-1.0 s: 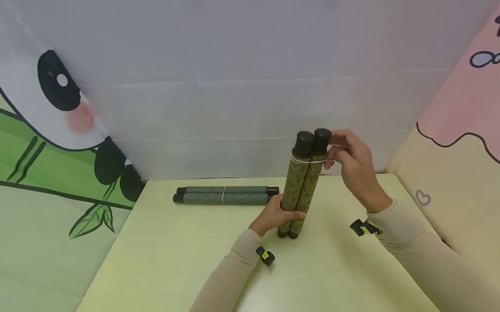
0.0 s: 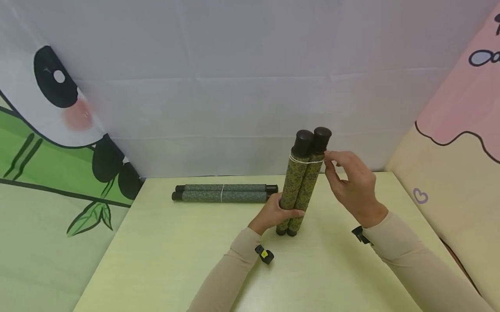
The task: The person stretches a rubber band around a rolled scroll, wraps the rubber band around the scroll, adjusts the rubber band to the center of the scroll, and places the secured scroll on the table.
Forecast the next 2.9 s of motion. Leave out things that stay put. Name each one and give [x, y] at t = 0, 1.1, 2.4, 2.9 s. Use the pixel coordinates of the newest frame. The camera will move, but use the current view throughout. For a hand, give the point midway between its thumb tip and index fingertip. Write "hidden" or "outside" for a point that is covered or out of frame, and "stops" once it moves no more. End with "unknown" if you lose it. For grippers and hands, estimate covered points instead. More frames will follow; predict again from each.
yellow-green patterned scroll: [299, 189] [294, 188] [283, 192] hidden
white rubber band: [307, 161] [299, 162] [283, 147] hidden
right hand: [319, 160] [321, 160] [288, 130] unknown

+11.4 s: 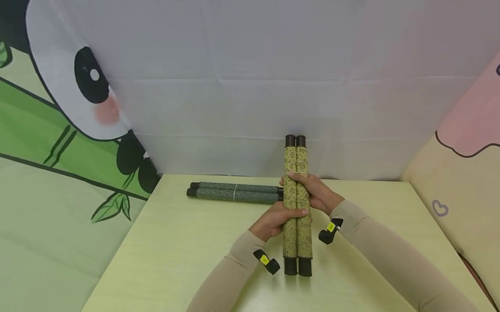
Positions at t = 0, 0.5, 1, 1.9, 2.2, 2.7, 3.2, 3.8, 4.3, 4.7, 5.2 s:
left hand: [301, 208] [304, 211] [303, 209] [307, 222] [307, 220] [306, 218] [307, 218] [305, 216] [303, 215] [305, 220] [305, 219]
right hand: [281, 171] [283, 161] [282, 172] [289, 161] [288, 167] [288, 169] [287, 165] [286, 173] [285, 174] [289, 163] [287, 172]

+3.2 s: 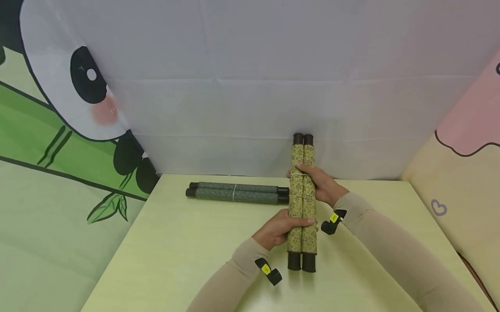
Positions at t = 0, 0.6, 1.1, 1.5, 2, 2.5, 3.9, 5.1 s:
white rubber band: [302, 174] [301, 176] [298, 177] [302, 180] [301, 179] [300, 183] [297, 182] [299, 187]
right hand: [287, 165] [286, 173] [284, 174] [288, 163] [286, 172] [285, 179] [282, 177] [287, 175]

